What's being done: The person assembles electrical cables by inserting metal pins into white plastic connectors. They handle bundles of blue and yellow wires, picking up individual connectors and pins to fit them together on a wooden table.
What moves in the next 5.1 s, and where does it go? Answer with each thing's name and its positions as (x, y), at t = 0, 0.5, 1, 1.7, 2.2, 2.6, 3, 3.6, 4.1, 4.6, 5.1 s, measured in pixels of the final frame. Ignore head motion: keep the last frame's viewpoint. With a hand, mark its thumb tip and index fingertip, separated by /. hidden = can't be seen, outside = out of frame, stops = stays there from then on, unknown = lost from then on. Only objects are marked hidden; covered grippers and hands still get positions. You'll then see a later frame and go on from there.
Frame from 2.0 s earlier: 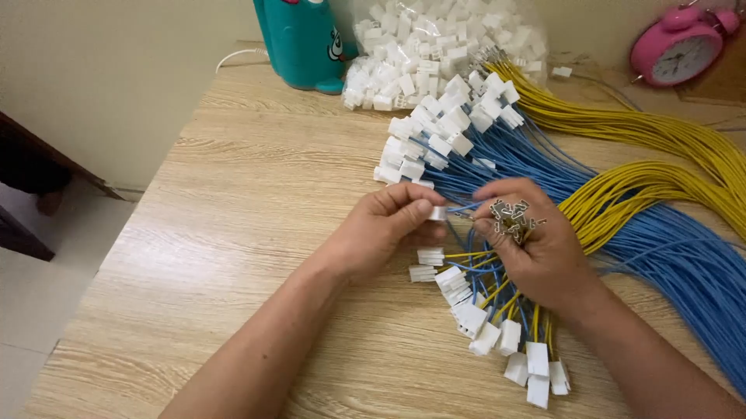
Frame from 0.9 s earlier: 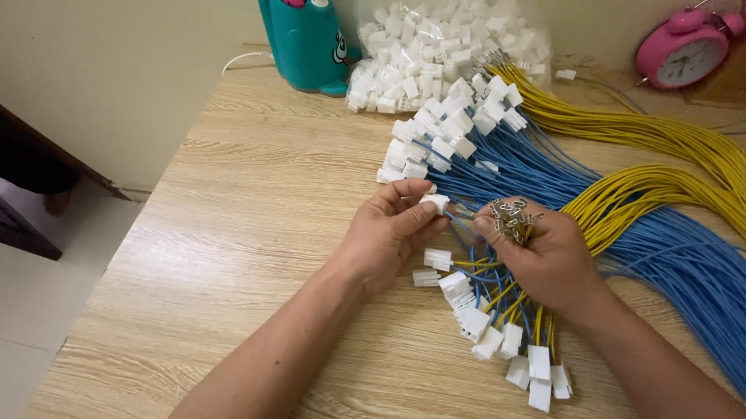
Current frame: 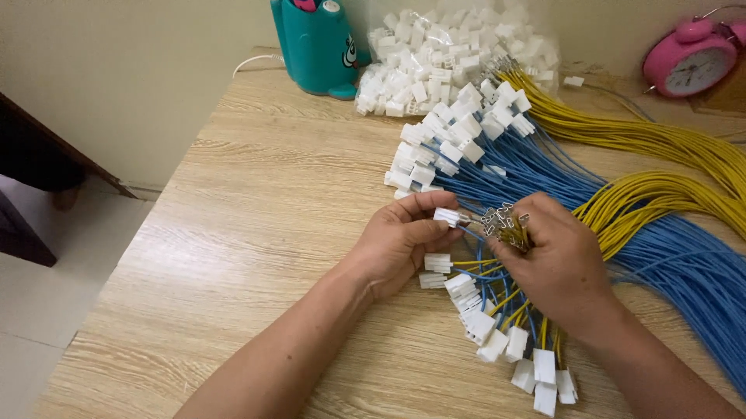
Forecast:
white plastic connector on blue wire: (446, 218) (446, 214) (449, 218) (452, 222) (454, 225) (455, 225) (459, 231) (473, 314) stops
left hand: (449, 229)/(454, 199) (443, 226)/(443, 200) (446, 229)/(447, 205) (453, 232)/(454, 209) (456, 224)/(461, 208) (456, 224)/(461, 209) (464, 233)/(468, 218) (473, 233)/(479, 206) (472, 228)/(473, 225) (464, 228)/(462, 216) (408, 225)/(415, 210)
right hand: (495, 232)/(504, 232) (491, 226)/(486, 218) (495, 234)/(512, 245) (492, 239)/(507, 246) (489, 241)/(512, 249) (486, 240)/(485, 240) (480, 237)/(501, 254) (485, 250)/(477, 238) (487, 237)/(486, 247) (486, 240)/(490, 238) (484, 248)/(472, 235)

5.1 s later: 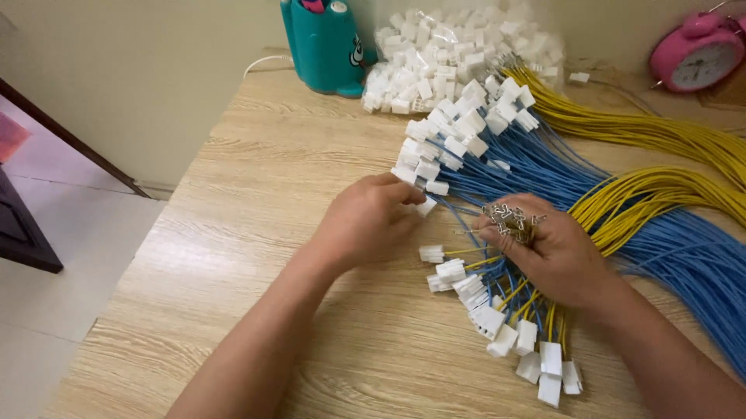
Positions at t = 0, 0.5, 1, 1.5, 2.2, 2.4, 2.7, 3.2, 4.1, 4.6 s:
bundle of yellow wires with metal pins: (615, 207) (620, 206) (618, 205) (626, 205) (631, 204) (631, 204) (631, 204) (633, 203) (627, 203) (646, 199)
white plastic connector on blue wire: (437, 187) (437, 187) (438, 191) (462, 197) (460, 215) (460, 216) (462, 217) (462, 217) (466, 223) (476, 259)
left hand: (413, 216)/(420, 202) (414, 208)/(420, 191) (433, 200)/(438, 181) (462, 204)/(471, 187) (452, 214)/(466, 209) (452, 213)/(467, 210) (454, 213)/(468, 210) (453, 213)/(468, 212) (463, 221)/(471, 213) (482, 269)/(489, 260)
right hand: (487, 238)/(475, 226) (485, 220)/(496, 252) (485, 220)/(494, 255) (500, 205)/(495, 236) (502, 212)/(506, 224) (500, 217)/(507, 223) (504, 216)/(503, 220) (503, 221)/(504, 222) (494, 224)/(511, 242) (509, 215)/(507, 220)

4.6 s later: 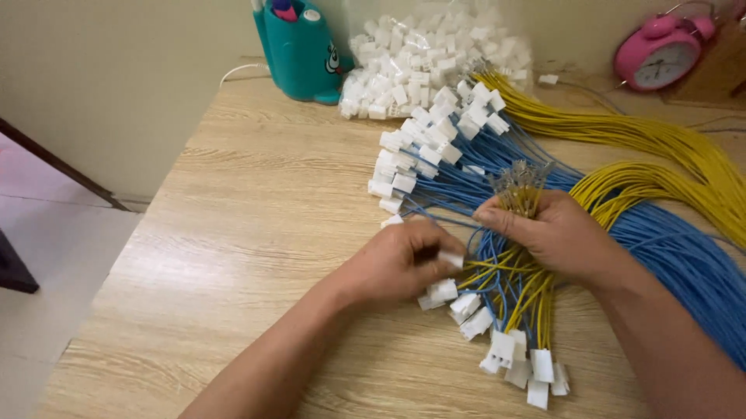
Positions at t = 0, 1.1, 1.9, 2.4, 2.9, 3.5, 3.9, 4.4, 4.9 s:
bundle of yellow wires with metal pins: (606, 196) (590, 203) (587, 205) (586, 202) (588, 204) (584, 205) (591, 207) (594, 203) (591, 201)
white plastic connector on blue wire: (451, 260) (436, 258) stops
left hand: (457, 269)/(463, 260) (396, 175)/(399, 172) (404, 230)/(394, 202) (437, 233)/(440, 236) (363, 174)/(365, 167) (407, 192)/(399, 182) (407, 195)/(399, 190) (427, 229)/(419, 217) (434, 238)/(439, 208)
right hand: (481, 216)/(480, 221) (468, 227)/(466, 229) (466, 223)/(473, 249) (462, 240)/(460, 236) (466, 228)/(463, 233) (463, 230)/(456, 225) (469, 230)/(468, 236) (484, 208)/(484, 223) (485, 212)/(484, 218)

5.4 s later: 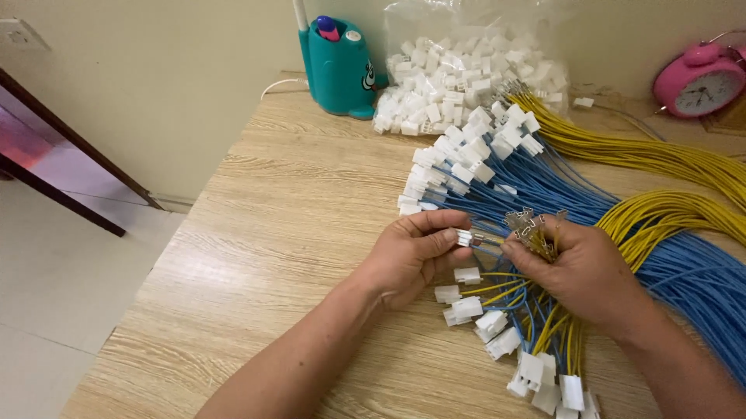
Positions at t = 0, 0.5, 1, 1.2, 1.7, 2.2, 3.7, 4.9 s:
white plastic connector on blue wire: (463, 237) (462, 236) (465, 237) (468, 235) (477, 240) (483, 239) (464, 290) (464, 290)
white plastic connector on blue wire: hidden hidden hidden hidden hidden hidden (421, 215) (463, 236)
left hand: (455, 238)/(463, 220) (455, 235)/(462, 220) (458, 235)/(466, 222) (461, 232)/(467, 221) (473, 238)/(475, 225) (477, 240)/(479, 224) (425, 245)/(422, 225) (459, 219)/(465, 235)
right hand: (508, 248)/(507, 250) (506, 255)/(506, 257) (505, 256)/(513, 261) (505, 257)/(522, 264) (501, 253)/(501, 248) (500, 245)/(497, 247) (504, 248)/(501, 251) (499, 240)/(512, 262)

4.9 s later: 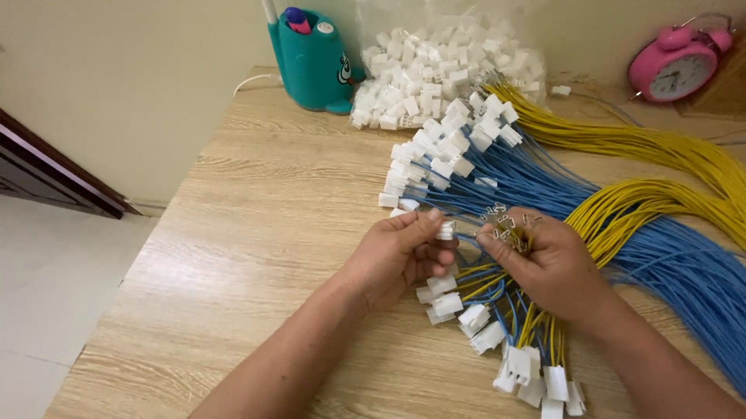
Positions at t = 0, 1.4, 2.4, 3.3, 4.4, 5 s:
white plastic connector on blue wire: (444, 230) (465, 234) (465, 271) (476, 294) stops
white plastic connector on blue wire: hidden hidden hidden hidden (405, 211) (424, 193)
left hand: (438, 214)/(446, 229) (460, 221)/(459, 226) (469, 264)/(470, 261) (472, 223)/(475, 233) (404, 222)/(408, 211) (441, 207)/(445, 209)
right hand: (478, 233)/(492, 255) (474, 234)/(493, 255) (482, 243)/(481, 233) (482, 250)/(481, 244) (482, 233)/(480, 240) (493, 219)/(487, 237)

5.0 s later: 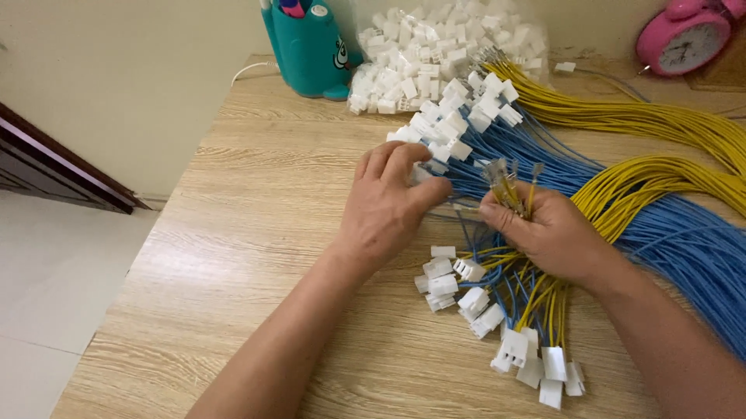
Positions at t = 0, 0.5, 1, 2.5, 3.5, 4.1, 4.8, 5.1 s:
white plastic connector on blue wire: (420, 175) (424, 188) (428, 197) (448, 211) (462, 217) (463, 220) (458, 262) (458, 262)
left hand: (437, 189)/(441, 190) (420, 189)/(429, 171) (422, 197)/(428, 173) (449, 215)/(452, 195) (466, 221)/(467, 201) (469, 225)/(471, 206) (482, 226)/(483, 218) (493, 228)/(483, 227)
right hand: (490, 199)/(485, 218) (491, 197)/(492, 222) (491, 198)/(490, 220) (487, 208)/(500, 222) (480, 217)/(485, 223) (482, 210)/(482, 217) (478, 236)/(483, 221) (479, 244)/(489, 220)

